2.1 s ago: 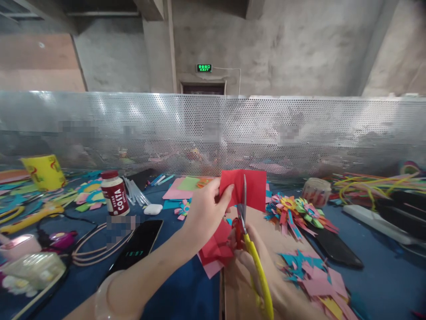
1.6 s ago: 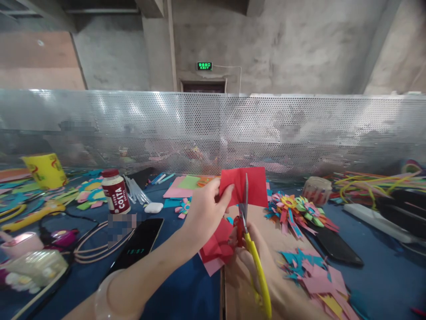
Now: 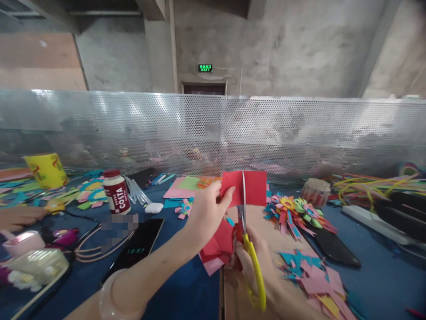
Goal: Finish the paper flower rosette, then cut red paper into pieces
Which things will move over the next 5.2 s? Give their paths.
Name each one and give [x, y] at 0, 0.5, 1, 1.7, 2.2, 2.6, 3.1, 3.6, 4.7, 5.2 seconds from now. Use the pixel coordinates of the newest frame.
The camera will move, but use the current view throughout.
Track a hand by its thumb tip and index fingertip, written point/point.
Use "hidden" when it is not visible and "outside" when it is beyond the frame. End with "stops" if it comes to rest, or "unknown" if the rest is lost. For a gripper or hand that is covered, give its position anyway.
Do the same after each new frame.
red paper piece: [236, 188] [236, 188] [235, 187] [234, 187] [213, 187] [201, 207] [193, 215] [191, 205] [173, 234] [173, 233]
red paper offcut: hidden hidden hidden hidden [209, 233] [209, 233] [209, 233] [213, 201] hidden hidden
creased red paper rectangle: [212, 247] [212, 247] [212, 247] [212, 247] [212, 247] [212, 247] [212, 247] [212, 247] [208, 241] [216, 213]
left hand: [233, 189]/[227, 202] [233, 189]/[225, 203] [233, 188]/[224, 203] [231, 188]/[223, 201] [215, 185]/[210, 194] [204, 207]/[203, 214] [200, 215]/[197, 220] [197, 206]/[200, 208] [174, 226]/[176, 221] [218, 217]/[221, 215]

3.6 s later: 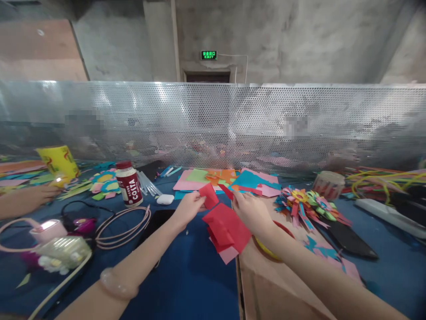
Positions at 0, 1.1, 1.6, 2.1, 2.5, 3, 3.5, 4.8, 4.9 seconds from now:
scissors with yellow and red handles: [264, 230] [264, 230] [264, 230] [264, 230] [264, 230] [266, 222] hidden [281, 204] [273, 208]
red paper piece: [208, 196] [189, 224] [195, 223] stops
creased red paper rectangle: [222, 233] [220, 231] [229, 204] [226, 212] [224, 212] [229, 213] [252, 242] [222, 146] [216, 140]
left hand: [210, 197]/[212, 199] [187, 217]/[189, 212] [233, 209]/[234, 206] unknown
right hand: [236, 201]/[234, 201] [233, 228]/[227, 229] [241, 216]/[237, 209] [240, 212]/[237, 208] [253, 205]/[253, 209] [265, 228]/[273, 233] unknown

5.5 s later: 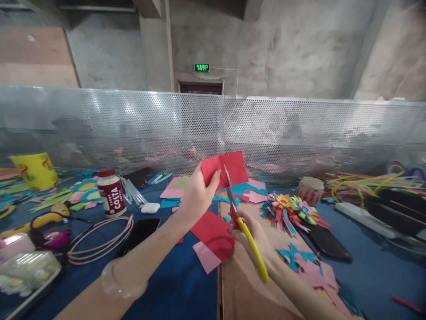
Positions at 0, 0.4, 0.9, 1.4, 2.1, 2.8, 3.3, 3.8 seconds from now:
creased red paper rectangle: [224, 170] [226, 172] [228, 174] [229, 175] [231, 177] [232, 178] [233, 179] [234, 182]
left hand: [219, 171]/[217, 167] [222, 173]/[219, 169] [223, 175]/[220, 172] [223, 176]/[221, 173] [224, 176]/[225, 176] [225, 176]/[226, 182] [226, 177]/[229, 185] [227, 177]/[229, 187]
right hand: [233, 231]/[229, 221] [233, 235]/[228, 223] [234, 235]/[228, 222] [234, 235]/[229, 224] [235, 235]/[231, 231] [232, 230]/[231, 234] [232, 226]/[232, 236] [229, 229]/[230, 231]

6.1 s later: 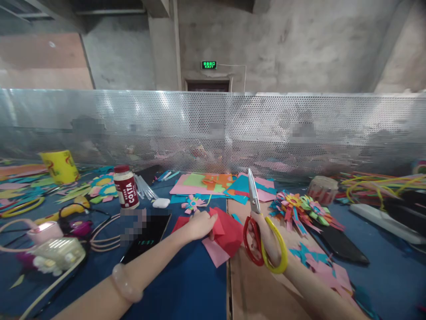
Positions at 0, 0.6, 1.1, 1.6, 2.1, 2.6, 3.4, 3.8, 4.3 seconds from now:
scissors with yellow and red handles: [259, 220] [263, 221] [263, 220] [258, 220] [257, 221] [269, 217] [264, 224] [262, 258] [262, 258]
creased red paper rectangle: [216, 221] [217, 224] [218, 221] [185, 217] [186, 237] stops
large red paper sheet: [227, 232] [227, 232] [227, 232] [227, 232] [227, 232] [225, 231] [230, 208] [232, 206] [226, 207]
left hand: [223, 217]/[215, 235] [225, 234]/[216, 218] [223, 228]/[221, 215] [188, 212]/[194, 210] [208, 206]/[202, 208] [216, 225]/[210, 213] [222, 206]/[221, 193] [224, 202]/[227, 194] [219, 196]/[227, 191]
right hand: [253, 214]/[249, 230] [253, 213]/[248, 230] [253, 213]/[251, 231] [256, 213]/[250, 228] [255, 214]/[251, 229] [250, 213]/[252, 215] [255, 221]/[263, 218] [252, 212]/[251, 213] [228, 195]/[224, 194]

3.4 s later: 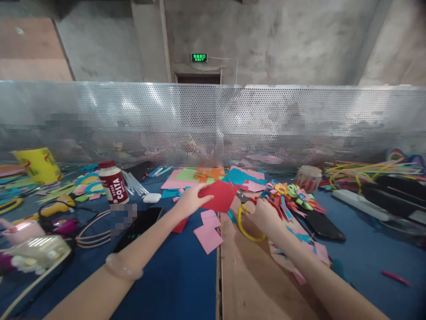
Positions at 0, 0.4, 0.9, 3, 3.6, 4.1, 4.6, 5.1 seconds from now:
scissors with yellow and red handles: [249, 209] [240, 239] stops
large red paper sheet: [217, 196] [217, 193] [211, 193] [197, 194] [208, 201] [208, 209] [210, 213] [213, 213]
left hand: [212, 197]/[211, 185] [214, 193]/[217, 185] [208, 186]/[216, 182] [205, 192]/[206, 185] [214, 201]/[215, 190] [210, 195]/[209, 189] [211, 201]/[214, 194] [211, 203]/[215, 193]
right hand: [245, 210]/[253, 207] [241, 201]/[241, 203] [217, 185]/[214, 185] [243, 184]/[245, 182] [217, 203]/[214, 198] [223, 210]/[220, 207] [227, 204]/[225, 197] [229, 203]/[227, 195]

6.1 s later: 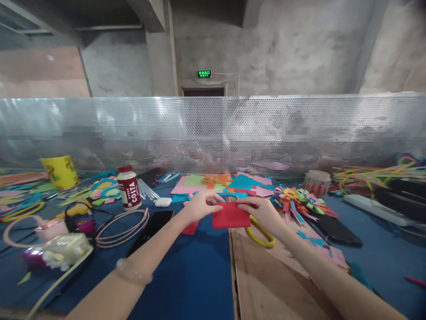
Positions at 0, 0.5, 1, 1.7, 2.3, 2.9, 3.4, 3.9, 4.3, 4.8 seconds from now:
large red paper sheet: [231, 215] [232, 196] [236, 198] [236, 198] [237, 198] [236, 200] [236, 201] [235, 201] [236, 204] [234, 197]
left hand: [224, 209]/[226, 204] [223, 196]/[222, 194] [225, 198]/[224, 194] [226, 198]/[225, 193] [228, 199]/[226, 195] [228, 200]/[226, 198] [227, 201]/[225, 200] [228, 201]/[226, 202] [228, 207]/[225, 208] [226, 202]/[223, 206]
right hand: [241, 205]/[235, 203] [239, 195]/[231, 195] [226, 213]/[222, 214] [230, 211]/[226, 211] [236, 208]/[231, 202] [241, 203]/[235, 198] [243, 200]/[241, 198] [248, 193]/[247, 195] [249, 192]/[247, 195] [245, 194]/[249, 190]

